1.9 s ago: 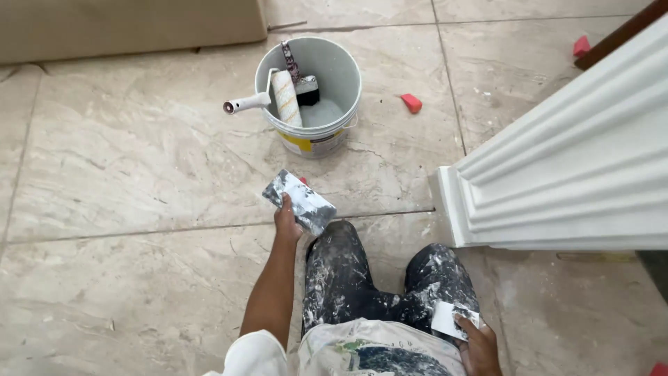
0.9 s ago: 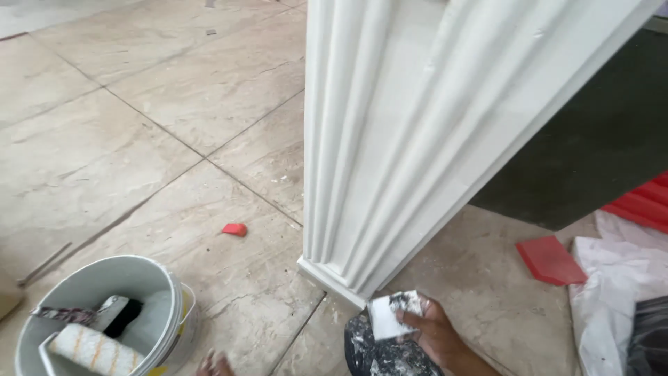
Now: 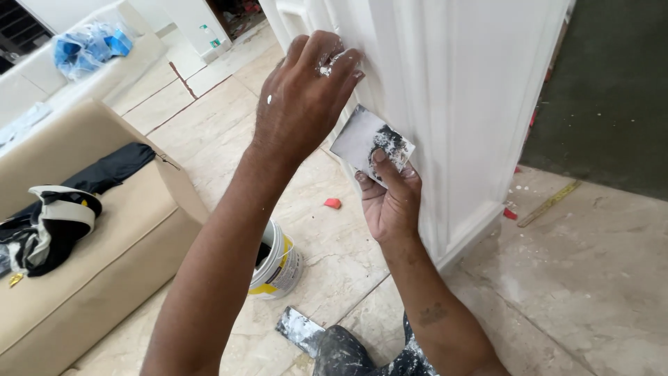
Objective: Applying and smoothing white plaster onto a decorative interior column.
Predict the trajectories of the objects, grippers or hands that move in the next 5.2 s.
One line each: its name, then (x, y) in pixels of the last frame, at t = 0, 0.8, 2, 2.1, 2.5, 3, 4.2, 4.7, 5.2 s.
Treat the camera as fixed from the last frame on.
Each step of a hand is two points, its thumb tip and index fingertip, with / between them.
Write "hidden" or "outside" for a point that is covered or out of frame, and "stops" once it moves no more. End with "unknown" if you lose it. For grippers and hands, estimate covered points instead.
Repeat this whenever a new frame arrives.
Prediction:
small plaster-coated metal scraper: (373, 146) (389, 130) (402, 119) (400, 119) (401, 120) (399, 119) (385, 221) (467, 324) (442, 315)
left hand: (361, 79)/(351, 59) (383, 72)/(374, 66) (386, 76)/(380, 71) (385, 75)/(378, 72) (383, 77)/(374, 74) (380, 76)/(373, 73) (353, 142)/(345, 146) (386, 208)/(374, 177) (410, 136)/(374, 79)
right hand: (380, 154)/(381, 144) (389, 140)/(391, 128) (392, 124)/(390, 117) (392, 124)/(390, 118) (391, 125)/(389, 118) (390, 123)/(387, 117) (387, 233)/(386, 228) (464, 329)/(468, 322) (443, 320)/(444, 316)

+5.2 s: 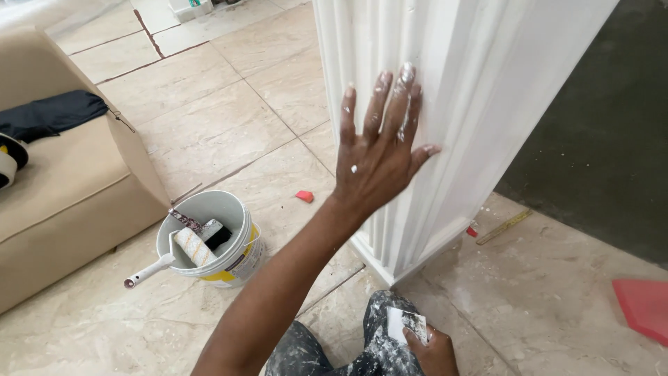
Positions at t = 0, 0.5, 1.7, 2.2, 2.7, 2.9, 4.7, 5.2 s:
large rectangular metal putty blade: (450, 300) (450, 300) (248, 336) (241, 326) (308, 334) (302, 314) (347, 307) (340, 319)
small plaster-coated metal scraper: (407, 327) (401, 330) (419, 362) (403, 347) (382, 327) (396, 318) hidden hidden
left hand: (437, 148)/(414, 86) (434, 158)/(418, 96) (234, 337)/(231, 347) (227, 329)/(232, 330) (290, 327)/(290, 312) (299, 323)/(308, 336) (324, 301)/(340, 289) unknown
right hand: (409, 331)/(409, 328) (402, 333)/(403, 324) (417, 366)/(418, 359) unknown

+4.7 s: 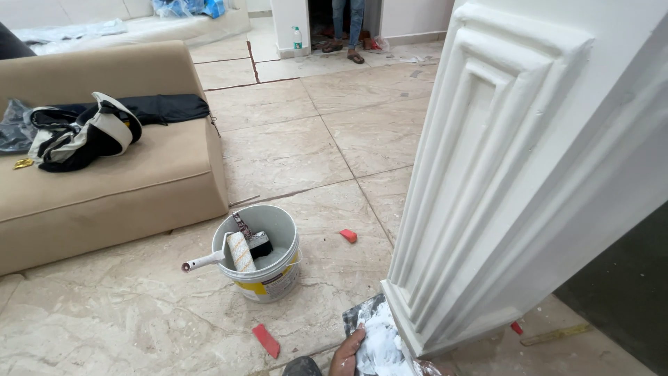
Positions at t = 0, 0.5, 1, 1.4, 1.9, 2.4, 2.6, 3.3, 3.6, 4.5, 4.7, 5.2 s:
large rectangular metal putty blade: (380, 343) (366, 354) (354, 364) (365, 373) outside (351, 375) outside outside outside stops
small plaster-coated metal scraper: hidden hidden (434, 374) (439, 372) outside (456, 343) (505, 259) (507, 173) (499, 170) (476, 171) (504, 181) (476, 169)

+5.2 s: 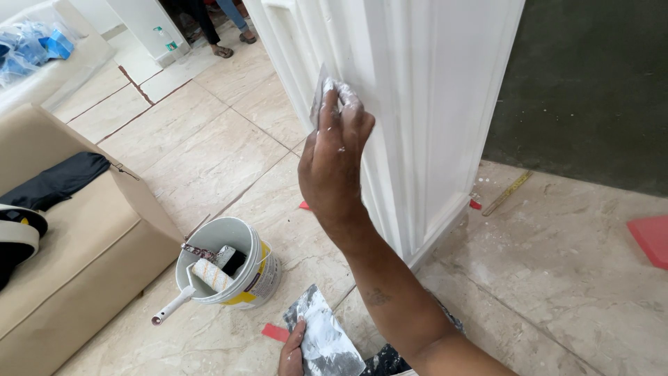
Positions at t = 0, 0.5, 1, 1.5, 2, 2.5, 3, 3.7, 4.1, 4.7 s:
large rectangular metal putty blade: (324, 336) (326, 334) (325, 323) (335, 333) (351, 336) (349, 334) (349, 341) (346, 329) stops
small plaster-coated metal scraper: (318, 97) (351, 97) (305, 113) (371, 349) (377, 312) (374, 325) (375, 333) (365, 317) stops
left hand: (303, 320)/(318, 310) (304, 318)/(321, 309) (304, 309)/(321, 299) (315, 306)/(338, 297) (323, 310)/(348, 307) (326, 307)/(343, 312) (327, 312)/(350, 316) (323, 308)/(345, 307) stops
right hand: (320, 131)/(336, 85) (345, 129)/(358, 88) (308, 147)/(314, 104) (367, 346)/(361, 345) (374, 297)/(366, 287) (394, 309)/(370, 299) (391, 323)/(365, 306) (427, 96)/(399, 60) (429, 79)/(399, 43) (411, 110)/(381, 94)

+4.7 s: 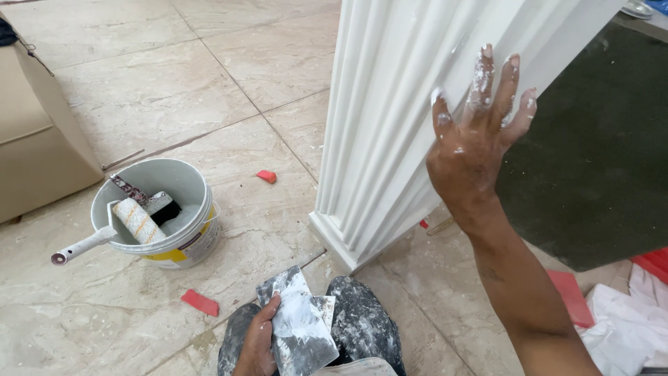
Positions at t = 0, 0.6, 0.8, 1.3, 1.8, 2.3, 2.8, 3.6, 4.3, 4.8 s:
large rectangular metal putty blade: (296, 321) (297, 320) (296, 321) (305, 323) (311, 315) (300, 310) (290, 317) (283, 311) hidden hidden
small plaster-coated metal scraper: (323, 311) (323, 310) (322, 311) (338, 335) (338, 331) (325, 324) (313, 333) (306, 331) hidden hidden
left hand: (278, 296)/(299, 299) (279, 295)/(301, 298) (278, 296)/(300, 302) (290, 291)/(316, 295) (297, 283)/(319, 288) (282, 287)/(303, 284) (273, 295)/(292, 294) (267, 295)/(286, 292) unknown
right hand: (461, 114)/(448, 87) (470, 98)/(467, 54) (455, 127)/(439, 100) (367, 293)/(347, 275) (361, 299)/(334, 287) (396, 105)/(469, 48) (392, 115)/(448, 71) (417, 94)/(465, 20) (399, 102)/(443, 43) (380, 136)/(420, 86)

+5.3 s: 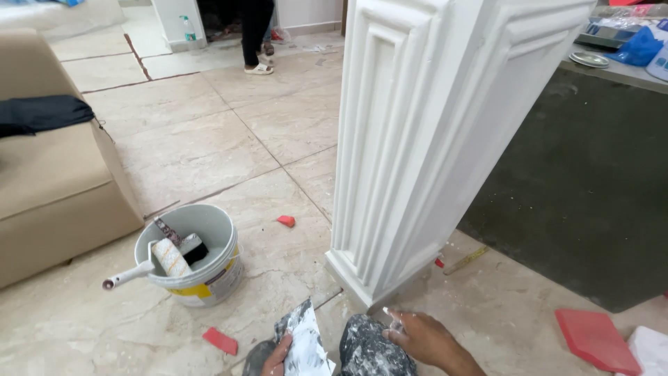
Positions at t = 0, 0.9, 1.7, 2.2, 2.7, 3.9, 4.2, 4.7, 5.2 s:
large rectangular metal putty blade: (303, 343) (353, 354) outside outside (352, 316) (268, 228) (270, 225) (270, 233) (271, 235)
small plaster-coated metal scraper: (330, 366) (389, 368) outside (384, 373) (417, 323) (535, 142) (517, 151) (456, 195) (411, 236)
left hand: (289, 334)/(309, 330) (330, 318)/(350, 322) (285, 373)/(301, 370) (318, 352)/(331, 356) (340, 287)/(347, 294) (248, 209)/(272, 204) (248, 208)/(268, 204) (244, 211)/(270, 209) (245, 213)/(275, 210)

